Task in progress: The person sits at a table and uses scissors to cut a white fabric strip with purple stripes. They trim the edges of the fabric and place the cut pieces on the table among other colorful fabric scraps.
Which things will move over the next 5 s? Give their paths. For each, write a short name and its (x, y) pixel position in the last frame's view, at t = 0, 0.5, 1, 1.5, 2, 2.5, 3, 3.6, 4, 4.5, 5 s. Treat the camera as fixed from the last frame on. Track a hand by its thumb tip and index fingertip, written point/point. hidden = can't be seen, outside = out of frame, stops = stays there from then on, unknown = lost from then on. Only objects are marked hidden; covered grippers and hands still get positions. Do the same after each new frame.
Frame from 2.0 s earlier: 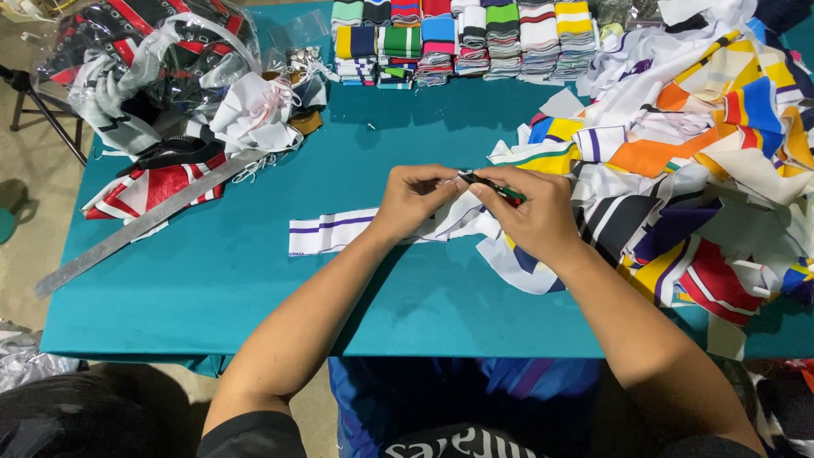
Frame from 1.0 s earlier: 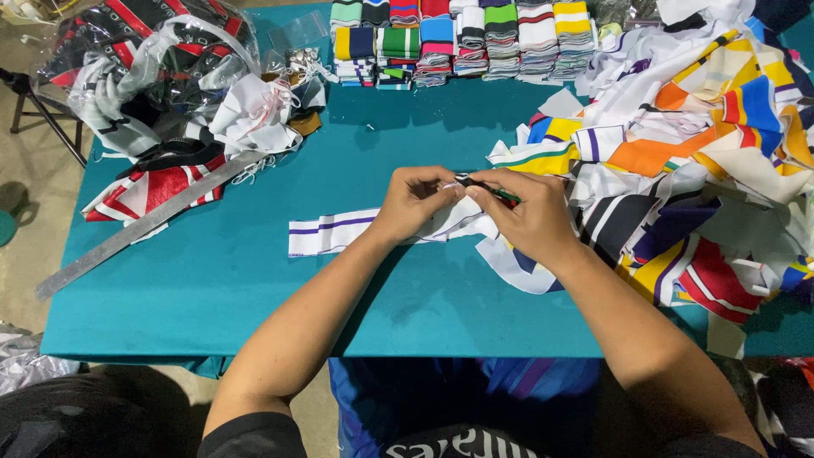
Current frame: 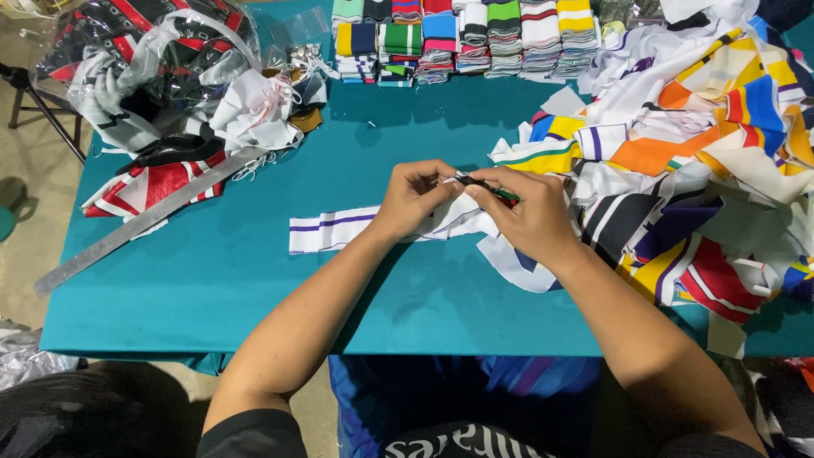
thread snips with red and green handle: (490, 188) (490, 187) (491, 188) (490, 189) (490, 190) (490, 191) (501, 174) (519, 167) (502, 184) stops
left hand: (458, 186)/(464, 184) (459, 187)/(466, 185) (459, 186)/(466, 187) (458, 182)/(466, 188) (459, 186)/(467, 192) (459, 186)/(468, 192) (460, 169)/(476, 163) (463, 168)/(472, 171) (451, 160)/(464, 164) (460, 174)/(468, 171) (463, 179)/(467, 174)
right hand: (471, 186)/(471, 172) (472, 182)/(472, 169) (473, 182)/(472, 170) (474, 186)/(472, 174) (470, 189)/(472, 174) (471, 187)/(471, 176) (484, 169)/(487, 157) (506, 164)/(507, 151) (534, 170)/(523, 136) (470, 175)/(459, 166) (474, 175)/(470, 169)

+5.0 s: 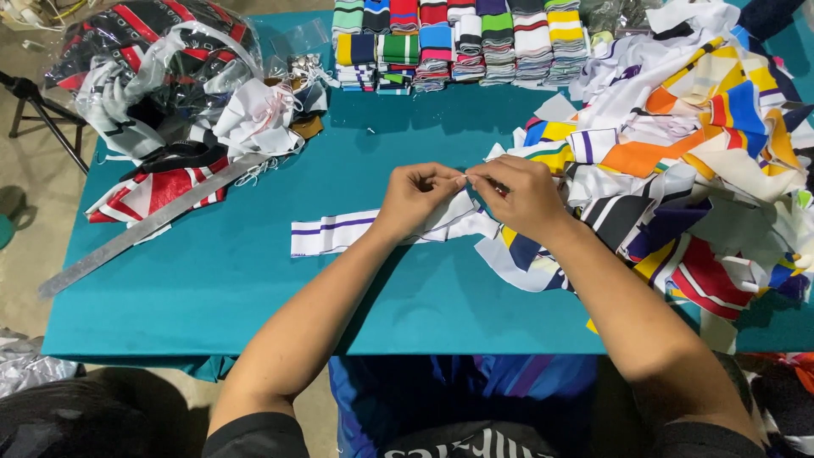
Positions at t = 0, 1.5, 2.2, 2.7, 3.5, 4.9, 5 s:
thread snips with red and green handle: (497, 186) (493, 181) (500, 156) (511, 178) (490, 159) (489, 186) (489, 186)
left hand: (461, 182)/(464, 177) (449, 172)/(455, 162) (450, 169)/(463, 160) (449, 178)/(460, 164) (452, 170)/(457, 160) (461, 191)/(467, 154) (459, 189)/(465, 150)
right hand: (471, 178)/(467, 172) (490, 190)/(507, 170) (507, 153)/(509, 162) (519, 188)/(519, 183) (493, 156)/(477, 156) (467, 183)/(466, 174) (467, 184)/(465, 175)

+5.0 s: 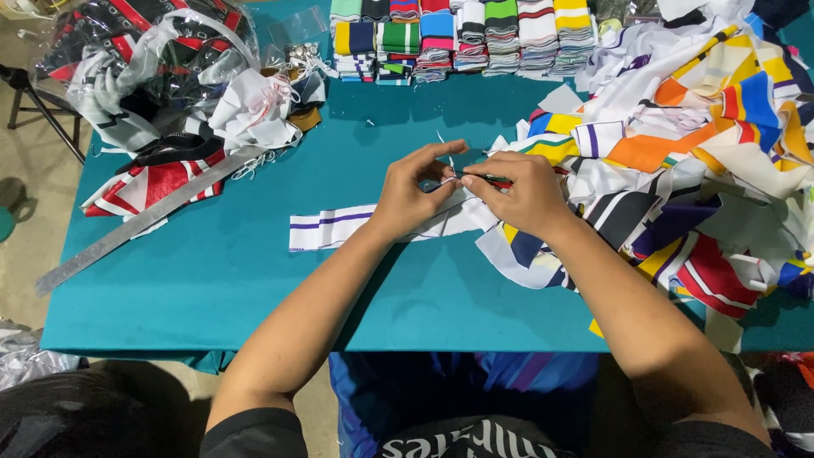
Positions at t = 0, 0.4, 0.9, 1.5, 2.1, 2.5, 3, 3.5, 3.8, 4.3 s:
thread snips with red and green handle: (487, 179) (487, 178) (487, 178) (510, 153) (510, 153) (516, 164) stops
left hand: (457, 182)/(464, 142) (454, 181)/(463, 140) (457, 181)/(464, 142) (435, 156)/(444, 133) (439, 152)/(443, 142) (463, 190)/(457, 184) (465, 186)/(456, 185) (461, 190)/(452, 189) (461, 190)/(452, 189) (465, 205)/(453, 184)
right hand: (465, 177)/(463, 168) (464, 175)/(463, 167) (464, 176)/(464, 169) (488, 148)/(494, 141) (495, 156)/(499, 139) (521, 166)/(512, 144) (536, 186)/(553, 158) (540, 172)/(530, 176) (526, 174)/(512, 182) (538, 164)/(510, 143)

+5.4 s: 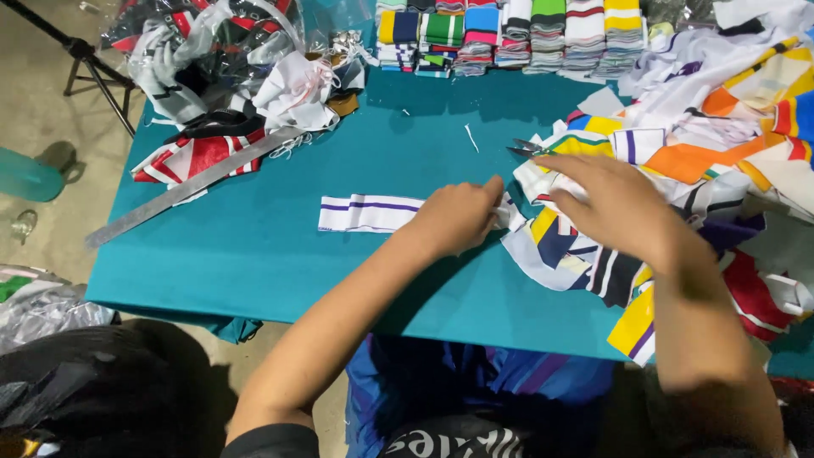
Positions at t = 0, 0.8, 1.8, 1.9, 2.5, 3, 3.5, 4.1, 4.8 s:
white fabric strip with purple stripe: (413, 215) (419, 217) (422, 216) (424, 220) (523, 171) (511, 164) (529, 190) (509, 163) (516, 183)
left hand: (492, 216)/(491, 204) (490, 223)/(489, 215) (494, 227)/(495, 200) (500, 228)/(500, 200) (475, 205)/(464, 206) (486, 198)/(468, 227) (508, 183)/(518, 206) (523, 258)/(539, 214) (398, 122)/(401, 116)
right hand: (553, 194)/(536, 161) (644, 240)/(652, 188) (502, 207)/(495, 177) (489, 229)/(482, 213) (622, 122)/(617, 124) (572, 147)/(576, 141) (549, 166)/(542, 148) (500, 207)/(525, 133) (681, 192)/(690, 157)

